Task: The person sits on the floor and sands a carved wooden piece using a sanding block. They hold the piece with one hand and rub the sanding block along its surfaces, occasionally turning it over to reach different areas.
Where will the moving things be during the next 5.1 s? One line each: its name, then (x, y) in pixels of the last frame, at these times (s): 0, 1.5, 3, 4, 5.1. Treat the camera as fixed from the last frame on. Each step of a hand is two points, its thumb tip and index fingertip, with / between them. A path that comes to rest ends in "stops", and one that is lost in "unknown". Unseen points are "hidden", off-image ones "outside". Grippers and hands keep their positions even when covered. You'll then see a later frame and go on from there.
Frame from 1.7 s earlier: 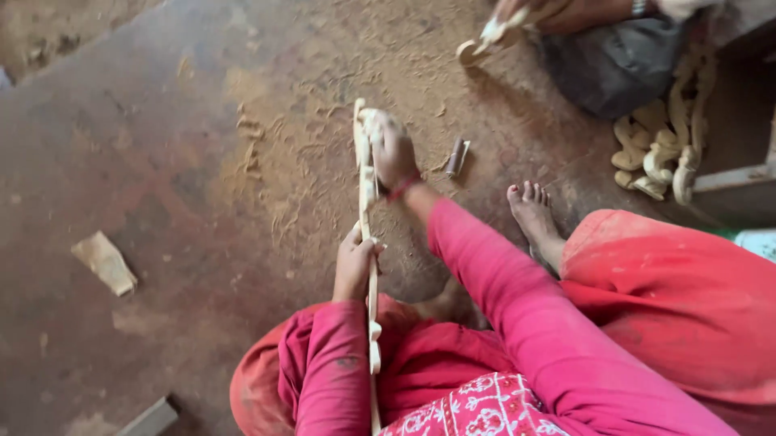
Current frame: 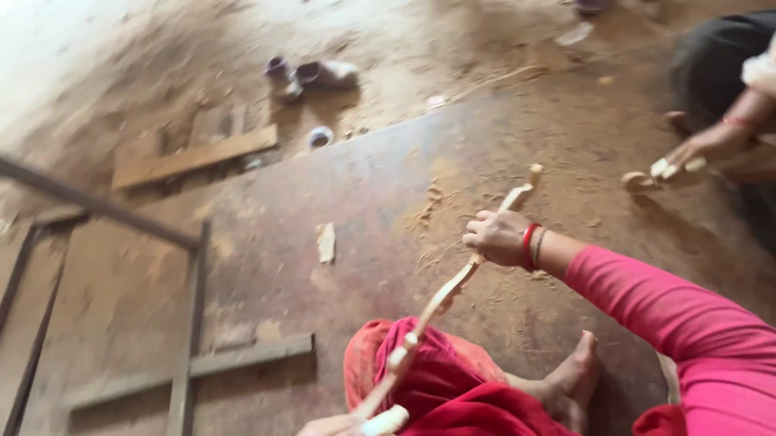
long carved wooden piece: (434, 308) (417, 189) (482, 156) (485, 165) (479, 167)
left hand: (388, 426)/(391, 414) (436, 198)/(434, 180) (473, 212)/(478, 191) stops
right hand: (479, 247)/(478, 242) (509, 246)/(511, 232) (463, 223)/(469, 221) (464, 217)/(471, 215) (472, 212)/(478, 210)

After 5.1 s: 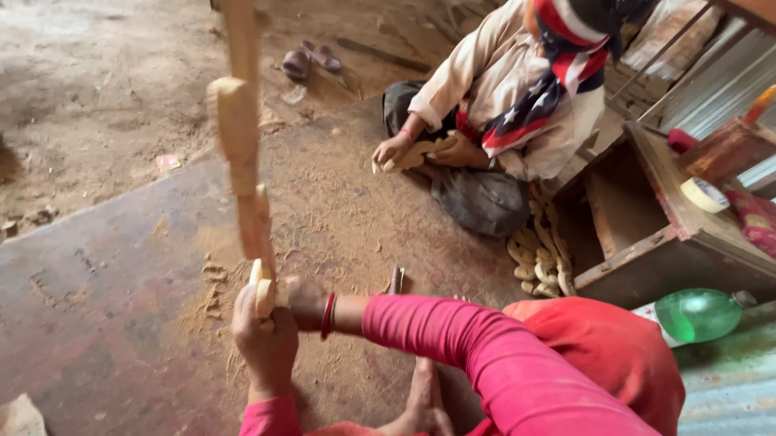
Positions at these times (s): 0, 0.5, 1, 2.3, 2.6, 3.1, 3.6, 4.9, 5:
long carved wooden piece: (261, 252) (264, 251) (273, 259) (272, 257) (269, 250) (264, 257) (270, 277) (233, 285) (232, 292)
left hand: (270, 298)/(266, 274) (278, 288)/(269, 283) (278, 295)/(271, 281) (273, 286)/(261, 274) (272, 288)/(259, 264) (271, 301)/(261, 283) (268, 317)/(260, 286) (242, 330)/(245, 310) (253, 326)/(252, 303)
right hand: (257, 299)/(262, 295) (255, 318)/(257, 306) (262, 305)/(256, 294) (253, 311)/(256, 304) (270, 319)/(266, 310) (264, 311)/(258, 298) (267, 307)/(267, 296) (268, 320)/(255, 302) (272, 325)/(265, 313)

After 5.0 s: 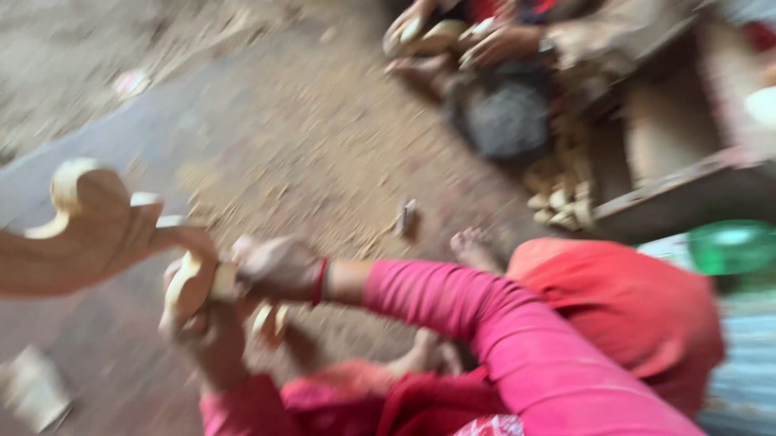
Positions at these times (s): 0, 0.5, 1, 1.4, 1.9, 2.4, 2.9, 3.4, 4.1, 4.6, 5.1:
long carved wooden piece: (192, 242) (230, 214) (249, 204) (267, 206) (267, 199) (265, 203) (260, 211) (244, 200) (246, 218) (238, 215) (191, 226)
left hand: (221, 282)/(218, 255) (255, 261)/(250, 247) (264, 246)/(258, 235) (278, 250)/(267, 232) (274, 236)/(257, 219) (273, 248)/(256, 224) (265, 251)/(250, 240) (254, 249)/(246, 226) (259, 259)/(258, 234) (262, 269)/(261, 244) (225, 266)/(218, 249)
right hand: (248, 270)/(241, 257) (247, 267)/(249, 252) (260, 264)/(269, 254) (261, 264)/(265, 251) (251, 259)/(254, 242) (263, 259)/(258, 240) (246, 291)/(242, 259) (256, 238)/(252, 224) (258, 240)/(262, 230) (240, 264)/(243, 251) (261, 231)/(262, 241)

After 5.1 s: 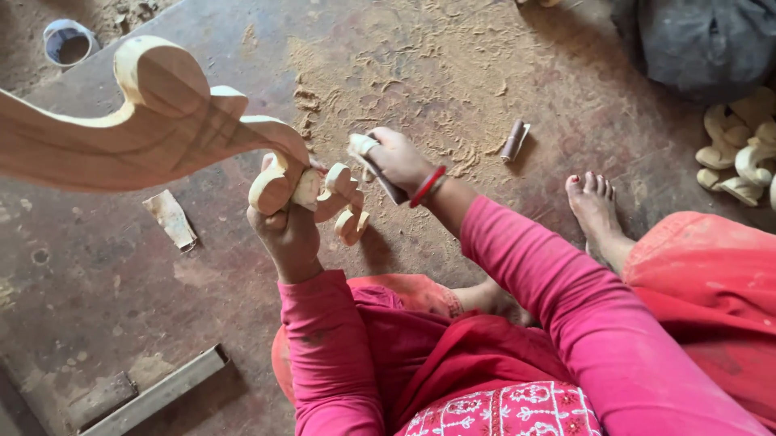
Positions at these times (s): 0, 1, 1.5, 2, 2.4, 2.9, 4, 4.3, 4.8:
long carved wooden piece: (276, 136) (248, 158) (232, 188) (181, 217) (144, 277) (203, 254) (224, 244) (234, 250) (232, 256)
folded sandpaper sanding block: (383, 177) (340, 194) (324, 180) (269, 222) (224, 257) (259, 236) (258, 247) (260, 242) (271, 246)
left hand: (307, 181)/(301, 163) (274, 209)/(256, 160) (256, 187)/(241, 145) (234, 190)/(234, 169) (236, 189)/(242, 171) (230, 219)/(245, 208) (243, 233)/(231, 208) (264, 238)/(268, 226) (261, 237)/(261, 222)
right hand: (354, 144)/(355, 154) (328, 178)/(316, 154) (325, 208)/(323, 163) (260, 200)/(250, 203) (241, 256)/(214, 242) (266, 242)/(236, 200) (295, 276)/(276, 259) (292, 260)/(254, 225) (298, 257)/(270, 225)

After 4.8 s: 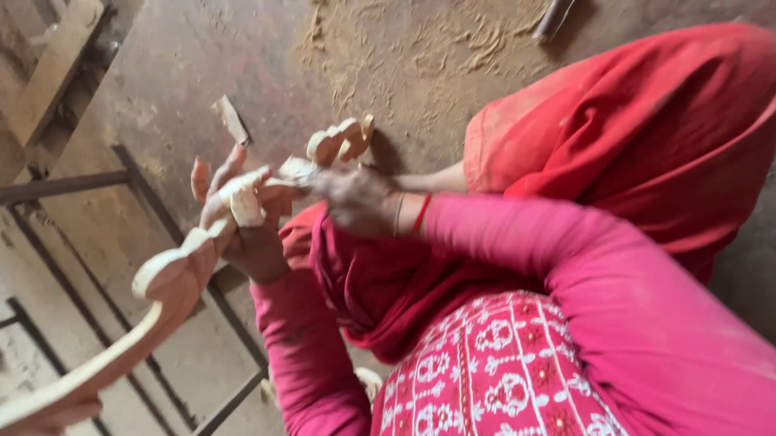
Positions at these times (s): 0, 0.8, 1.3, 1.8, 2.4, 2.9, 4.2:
long carved wooden piece: (226, 208) (251, 202) (255, 199) (243, 201) (243, 211) (251, 207) (295, 227)
folded sandpaper sanding block: (295, 185) (305, 189) (308, 188) (300, 188) (305, 193) (308, 189) (377, 180)
left hand: (246, 190)/(254, 174) (283, 196)/(260, 176) (281, 204)/(282, 188) (269, 193)/(279, 181) (268, 192)/(267, 174) (283, 192)/(276, 174) (310, 219)/(291, 211)
right hand: (323, 194)/(289, 167) (317, 206)/(285, 184) (320, 204)/(290, 181) (331, 214)/(304, 190) (335, 199)/(301, 169) (329, 209)/(304, 172) (349, 158)/(339, 168)

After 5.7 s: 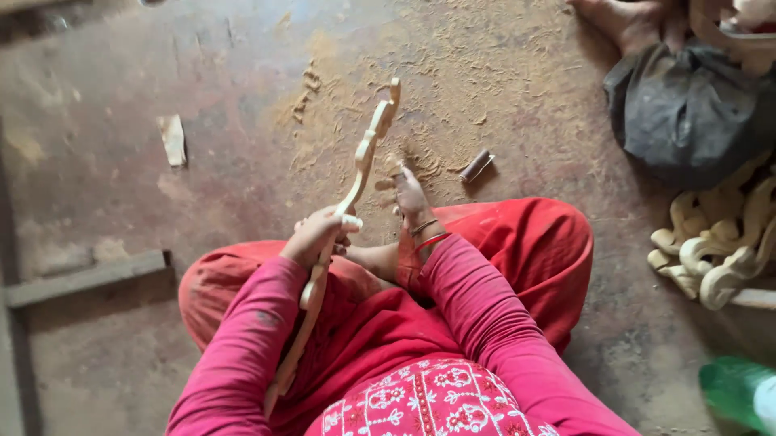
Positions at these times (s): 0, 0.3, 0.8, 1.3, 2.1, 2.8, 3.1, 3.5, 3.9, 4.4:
long carved wooden piece: (327, 248) (333, 248) (353, 238) (354, 227) (363, 213) (359, 200) (349, 218) (348, 231) (345, 238) (342, 242)
folded sandpaper sanding block: (399, 188) (392, 203) (378, 203) (375, 186) (378, 186) (364, 179) (358, 176) (361, 179) (381, 195) (387, 172)
left hand: (358, 222)/(358, 215) (357, 212)/(360, 203) (374, 217)/(362, 200) (369, 216)/(361, 201) (379, 217)/(378, 198) (370, 202)/(368, 185) (364, 218)/(361, 195) (362, 210)/(365, 194) (357, 210)/(362, 205) (357, 208)/(360, 201)
right hand: (394, 167)/(382, 160) (383, 171)/(378, 179) (369, 173)/(362, 180) (365, 177)/(366, 173) (359, 187)/(363, 186) (358, 188)/(357, 194) (362, 167)/(360, 168) (362, 166)/(364, 178) (380, 169)/(375, 172) (379, 158)/(381, 153)

